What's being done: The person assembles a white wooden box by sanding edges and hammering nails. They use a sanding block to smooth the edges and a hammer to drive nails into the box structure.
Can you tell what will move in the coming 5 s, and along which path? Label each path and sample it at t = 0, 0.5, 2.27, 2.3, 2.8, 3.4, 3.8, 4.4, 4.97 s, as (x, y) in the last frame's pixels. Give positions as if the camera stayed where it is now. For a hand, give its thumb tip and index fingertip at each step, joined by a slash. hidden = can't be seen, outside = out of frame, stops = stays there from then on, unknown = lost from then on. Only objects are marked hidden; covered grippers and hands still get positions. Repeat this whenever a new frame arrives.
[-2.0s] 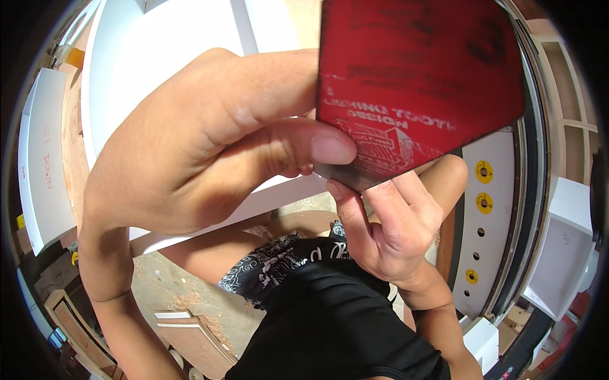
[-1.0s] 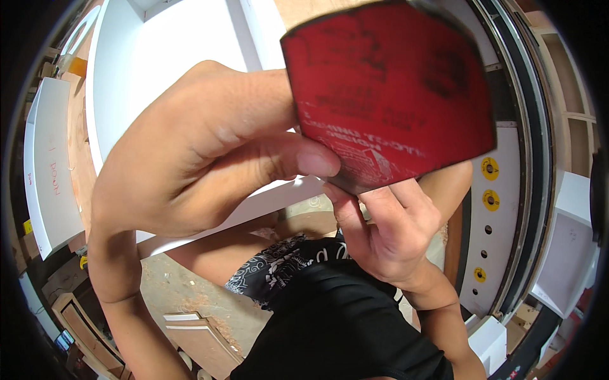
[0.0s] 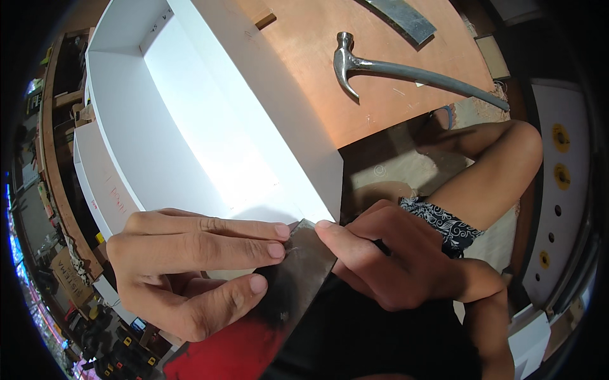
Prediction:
red steel plane blade: (262, 318) (238, 331) (339, 307) (337, 311) (328, 324) (324, 297) (302, 191) (342, 195) (348, 216)
left hand: (252, 271)/(252, 285) (272, 273)/(261, 279) (315, 245)/(287, 221) (315, 246)/(286, 220) (308, 250)/(288, 226) (292, 277)/(272, 216) (279, 219)/(301, 205) (303, 227)/(316, 215) (312, 243)/(319, 231)
right hand: (337, 248)/(330, 224) (346, 236)/(321, 220) (371, 241)/(354, 214) (370, 243)/(354, 216) (365, 258)/(348, 224) (355, 221)/(340, 205) (356, 210)/(343, 201) (365, 212)/(359, 208) (363, 214)/(355, 211)

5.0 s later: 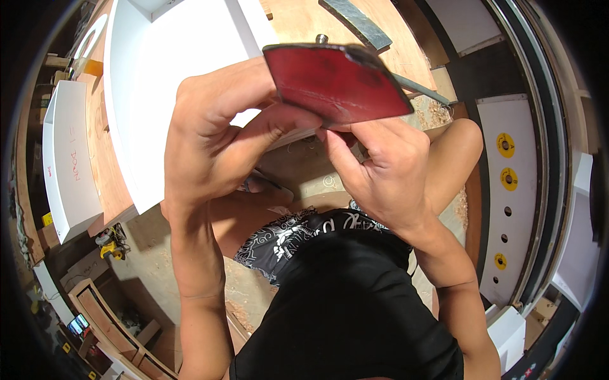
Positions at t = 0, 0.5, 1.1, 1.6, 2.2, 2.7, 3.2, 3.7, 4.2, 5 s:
red steel plane blade: (335, 87) (264, 123) (232, 160) (244, 166) (256, 189) (271, 177) (276, 174) (285, 167) (282, 172) (256, 176)
left hand: (300, 120)/(309, 105) (294, 136)/(294, 115) (294, 126)/(287, 119) (294, 151)/(275, 126) (294, 167)/(283, 157) (289, 160)/(280, 169) (279, 162)/(273, 174) (287, 156)/(281, 168) (284, 162)/(277, 170) (282, 181)/(281, 142)
right hand: (334, 132)/(329, 122) (327, 135)/(322, 126) (318, 139)/(319, 126) (383, 89)/(382, 73) (309, 154)/(317, 134) (306, 159)/(318, 138) (303, 169)/(316, 143) (303, 169)/(317, 146) (303, 166)/(319, 143) (367, 94)/(365, 61)

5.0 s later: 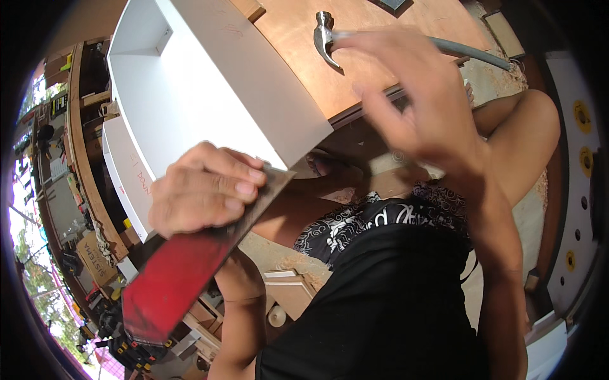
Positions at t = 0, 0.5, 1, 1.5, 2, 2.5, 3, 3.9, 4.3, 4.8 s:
red steel plane blade: (205, 252) (217, 145) (229, 115) (237, 111) (256, 103) (256, 103) (255, 102) (256, 92) (242, 118) (77, 176)
metal claw hammer: (404, 42) (397, 34) (413, 76) hidden hidden hidden hidden hidden hidden (418, 28)
left hand: (234, 246)/(232, 207) (244, 155)/(247, 150) (241, 140)/(248, 125) (252, 141)/(256, 124) (262, 133)/(260, 110) (263, 135)/(257, 103) (260, 132)/(256, 104) (259, 129)/(258, 98) (252, 147)/(254, 137) (96, 183)/(88, 160)
right hand: (371, 82)/(348, 42) (381, 35)/(389, 25) (452, 142)/(412, 81) unknown

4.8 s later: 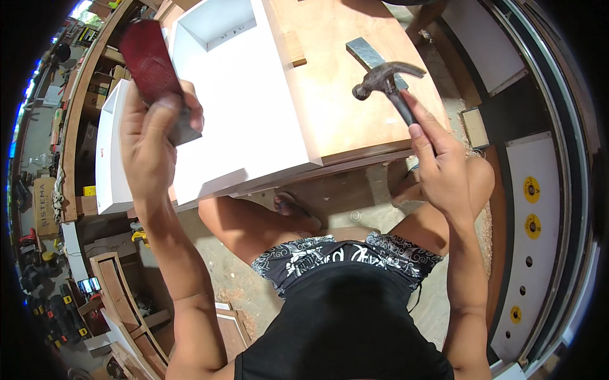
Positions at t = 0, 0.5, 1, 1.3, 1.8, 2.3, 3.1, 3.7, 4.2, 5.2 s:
red steel plane blade: (160, 81) (263, 177) (265, 189) (259, 191) (272, 196) (273, 193) (264, 185) (262, 167) (255, 92) (285, 113)
metal claw hammer: (403, 109) (373, 115) (374, 109) (381, 100) (380, 96) (381, 97) (383, 109) (373, 93) stops
left hand: (169, 99)/(178, 78) (275, 180)/(275, 161) (279, 183)/(277, 165) (289, 188)/(277, 169) (299, 185)/(275, 170) (304, 182)/(274, 166) (288, 168)/(270, 151) (282, 182)/(246, 134) (257, 117)/(268, 88) (271, 130)/(283, 122)
right hand: (412, 125)/(405, 93) (378, 122)/(375, 106) (378, 114)/(375, 105) (386, 106)/(382, 102) (386, 101)/(379, 99) (384, 100)/(378, 96) (385, 96)/(378, 109) (378, 94)/(371, 98) stops

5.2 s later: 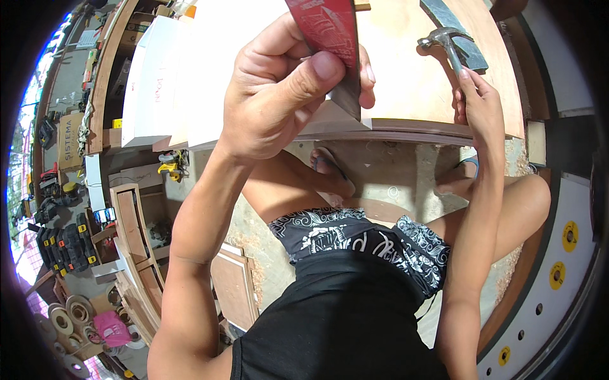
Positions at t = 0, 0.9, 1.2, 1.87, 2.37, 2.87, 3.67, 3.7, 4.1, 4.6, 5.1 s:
red steel plane blade: (331, 43) (329, 43) (365, 38) (367, 34) (348, 34) outside (291, 116) (287, 112) (284, 82) (298, 44) (306, 53)
metal claw hammer: (457, 65) (477, 61) hidden hidden hidden hidden (435, 82) (436, 82) (446, 96) (468, 101) (434, 90)
left hand: (305, 65)/(327, 56) (331, 79)/(349, 73) (358, 76)/(379, 60) (359, 73)/(386, 48) (347, 70)/(370, 52) outside (328, 132)/(311, 104) (326, 132)/(309, 104) (293, 121)/(307, 109) (306, 96)/(309, 77) (297, 65)/(296, 54)
right hand: (461, 70)/(452, 68) (478, 75)/(476, 50) unknown

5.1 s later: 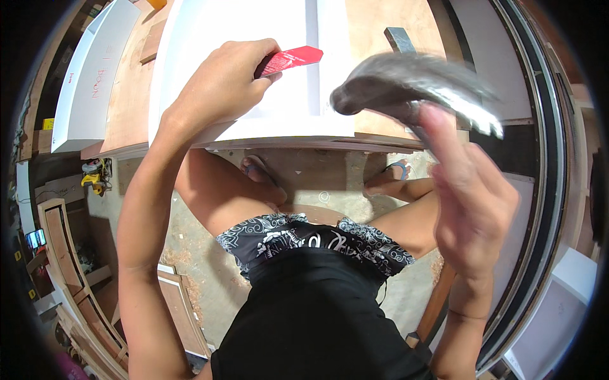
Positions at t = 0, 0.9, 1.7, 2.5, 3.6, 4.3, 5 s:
red steel plane blade: (284, 62) (292, 57) (309, 66) (316, 62) (309, 54) (313, 63) (320, 61)
metal claw hammer: (423, 119) (441, 132) (408, 149) (399, 142) (394, 142) (407, 159) (439, 132)
left hand: (274, 72)/(272, 60) (309, 95)/(269, 73) (324, 131)/(308, 95) (320, 115)/(293, 93) (324, 105)/(307, 91) (318, 125)/(320, 91) (327, 117)/(311, 103)
right hand: (440, 171)/(417, 118) (452, 170)/(451, 119) (405, 173)/(407, 142) (405, 168)/(394, 135) (411, 167)/(397, 134) (408, 186)/(403, 152) (445, 168)/(441, 129)

